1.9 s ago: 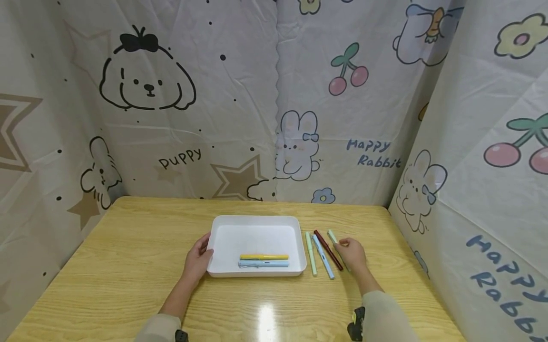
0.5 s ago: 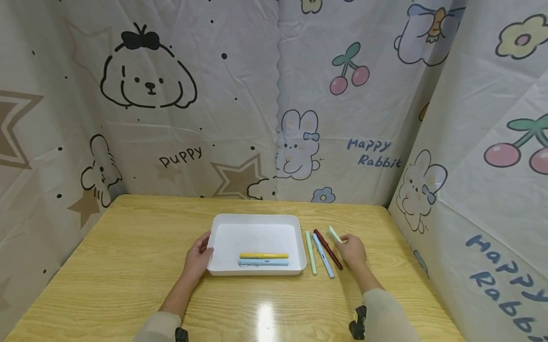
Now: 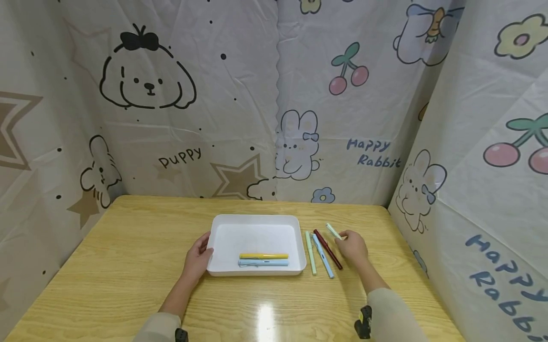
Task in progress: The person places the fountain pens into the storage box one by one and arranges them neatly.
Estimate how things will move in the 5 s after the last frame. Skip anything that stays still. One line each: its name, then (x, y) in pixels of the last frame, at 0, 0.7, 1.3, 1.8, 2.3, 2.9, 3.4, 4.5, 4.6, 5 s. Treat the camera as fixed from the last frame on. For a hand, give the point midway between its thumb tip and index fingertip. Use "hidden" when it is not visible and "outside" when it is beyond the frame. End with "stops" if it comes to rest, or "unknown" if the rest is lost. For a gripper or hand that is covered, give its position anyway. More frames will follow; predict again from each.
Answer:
light green fountain pen: (342, 240) (340, 238) (337, 238) (335, 238) (330, 238) (327, 237) (323, 237) (313, 236) stops
right hand: (336, 235) (334, 234) (330, 234) (328, 234) (323, 234) (319, 235) (315, 234) (306, 234) stops

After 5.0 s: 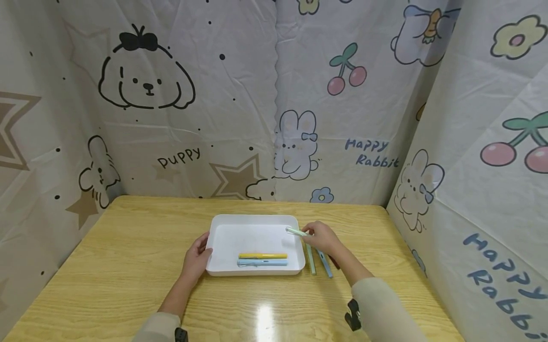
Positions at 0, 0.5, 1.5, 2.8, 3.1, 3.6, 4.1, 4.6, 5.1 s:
light green fountain pen: (308, 236) (303, 236) (294, 234) (280, 237) (276, 238) (272, 241) (267, 243) stops
right hand: (301, 233) (296, 234) (287, 233) (273, 237) (270, 238) (266, 240) (262, 241) stops

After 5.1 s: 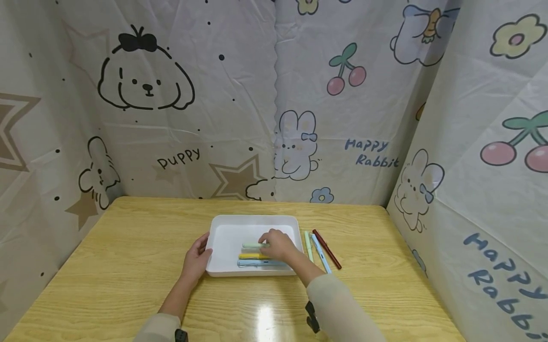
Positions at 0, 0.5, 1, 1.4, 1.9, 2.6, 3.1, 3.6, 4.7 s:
right hand: (260, 244) (260, 245) (259, 246) (258, 246) (259, 243) (267, 237) (278, 229) (290, 226) (321, 231)

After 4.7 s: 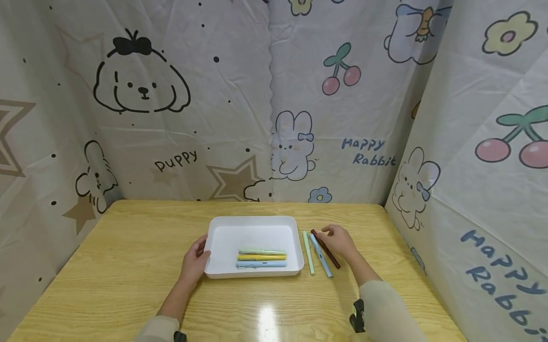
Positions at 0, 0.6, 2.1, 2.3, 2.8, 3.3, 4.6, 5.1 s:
dark red fountain pen: (325, 248) (325, 248) (324, 247) (325, 246) (330, 245) (331, 242) (322, 234) (316, 233)
right hand: (319, 231) (323, 238) (321, 242) (322, 243) (326, 241) (327, 239) (318, 230) (312, 230)

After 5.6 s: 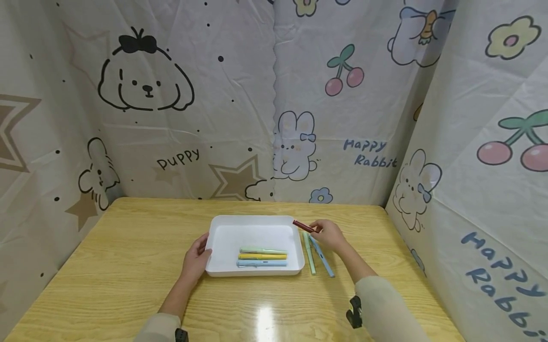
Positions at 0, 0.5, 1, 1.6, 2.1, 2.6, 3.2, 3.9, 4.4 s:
dark red fountain pen: (314, 232) (310, 232) (305, 232) (300, 231) (296, 231) (289, 232) (284, 233) (277, 236) (274, 239)
right hand: (309, 229) (305, 229) (300, 229) (295, 229) (291, 229) (284, 230) (280, 232) (272, 235) (269, 237)

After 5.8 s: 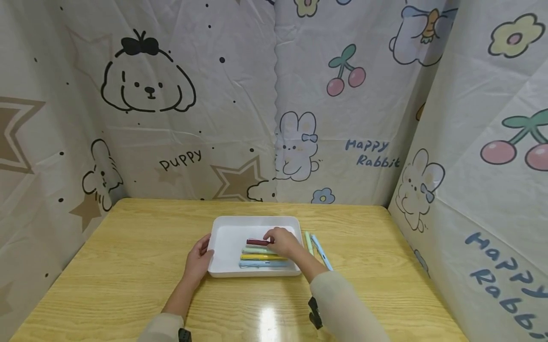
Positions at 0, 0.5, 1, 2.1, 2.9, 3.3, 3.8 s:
right hand: (265, 241) (263, 241) (261, 242) (262, 243) (263, 238) (268, 232) (278, 227)

